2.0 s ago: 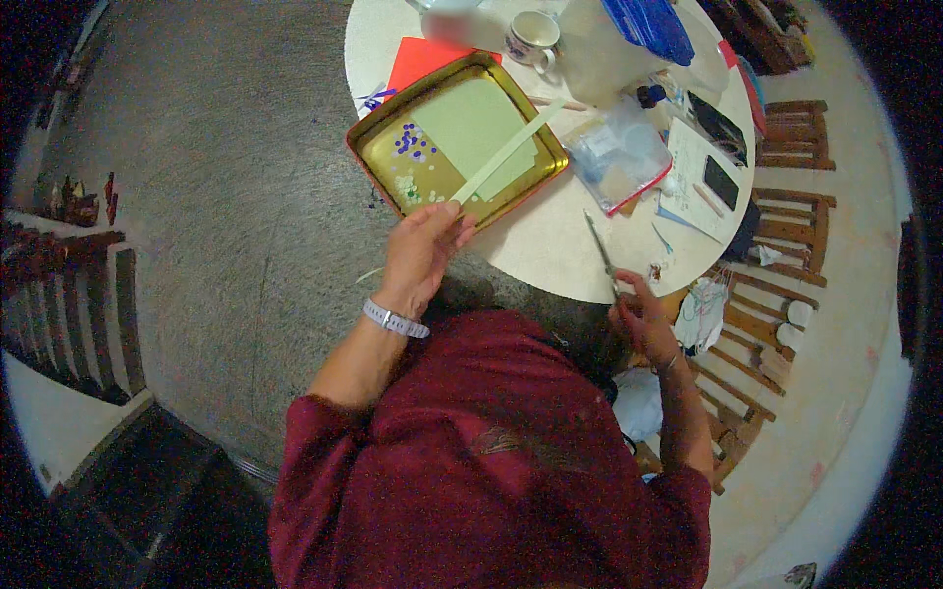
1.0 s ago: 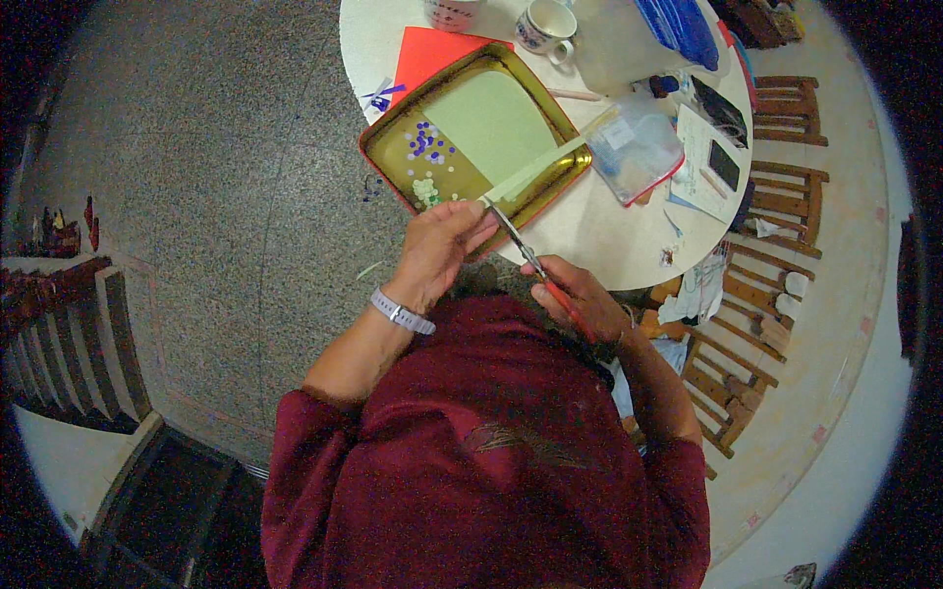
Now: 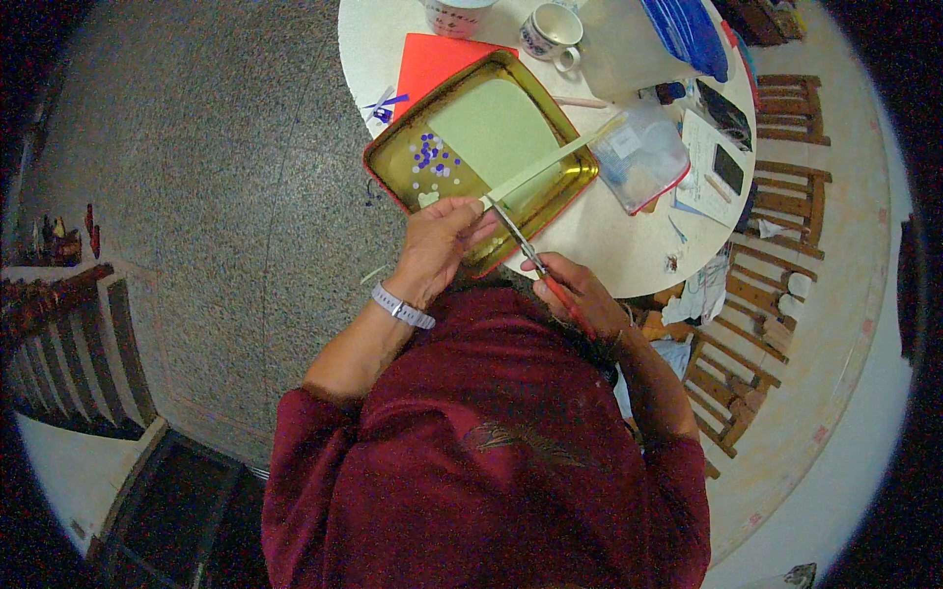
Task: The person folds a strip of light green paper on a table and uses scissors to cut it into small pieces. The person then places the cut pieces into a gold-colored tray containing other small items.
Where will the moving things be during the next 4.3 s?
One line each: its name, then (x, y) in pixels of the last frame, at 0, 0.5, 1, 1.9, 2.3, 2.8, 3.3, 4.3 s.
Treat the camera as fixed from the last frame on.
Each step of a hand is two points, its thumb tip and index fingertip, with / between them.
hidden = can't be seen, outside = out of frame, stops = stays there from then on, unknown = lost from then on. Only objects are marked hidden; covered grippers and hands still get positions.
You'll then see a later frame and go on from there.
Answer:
red-handled scissors: (533, 258) (535, 255) (533, 257) (508, 217) (532, 243) (539, 271) (506, 399) (394, 490)
light green paper strip: (548, 159) (550, 161) (555, 160) (493, 164) stops
small light green paper piece: hidden hidden hidden (494, 275) (528, 310) (529, 333) (432, 413) (333, 486)
left hand: (474, 204)/(480, 205) (479, 201)/(483, 202) (481, 201)/(487, 202) (486, 278)/(489, 280) (520, 324)/(521, 311) (521, 344)/(518, 332) (426, 424)/(429, 415) (334, 494)/(332, 483)
right hand: (540, 286)/(532, 271) (541, 278)/(525, 265) (535, 279)/(527, 269) (508, 272)/(493, 215) (534, 302)/(516, 253) (537, 330)/(518, 277) (523, 445)/(470, 384) (419, 513)/(379, 482)

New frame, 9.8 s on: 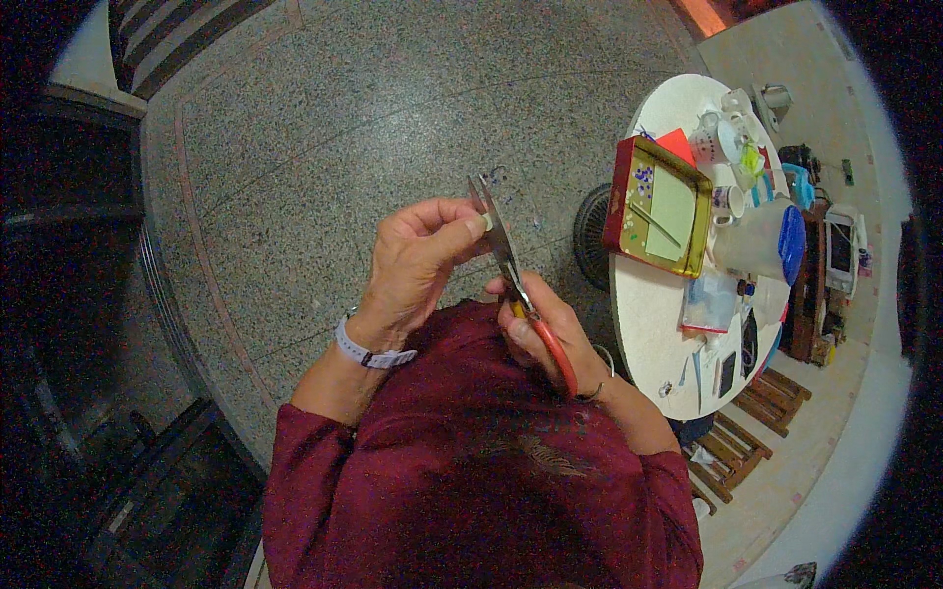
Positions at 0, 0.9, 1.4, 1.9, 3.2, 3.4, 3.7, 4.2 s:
red-handled scissors: (514, 281) (513, 285) (514, 287) (513, 286) (511, 292) (511, 293) (515, 298) (514, 300)
small light green paper piece: (486, 222) (488, 225) (488, 224) (483, 222) (484, 231) (484, 232) (487, 234) (487, 243)
left hand: (472, 219)/(479, 219) (477, 230)/(486, 224) (475, 227)/(488, 221) (461, 217)/(476, 213) (468, 230)/(483, 223) (465, 230)/(478, 223) (474, 240)/(483, 234) (475, 249)/(480, 246)
right hand: (503, 328)/(495, 288) (502, 331)/(494, 293) (502, 332)/(495, 296) (501, 333)/(493, 297) (500, 334)/(492, 300) (499, 338)/(492, 304) (500, 345)/(493, 304) (501, 347)/(493, 305)

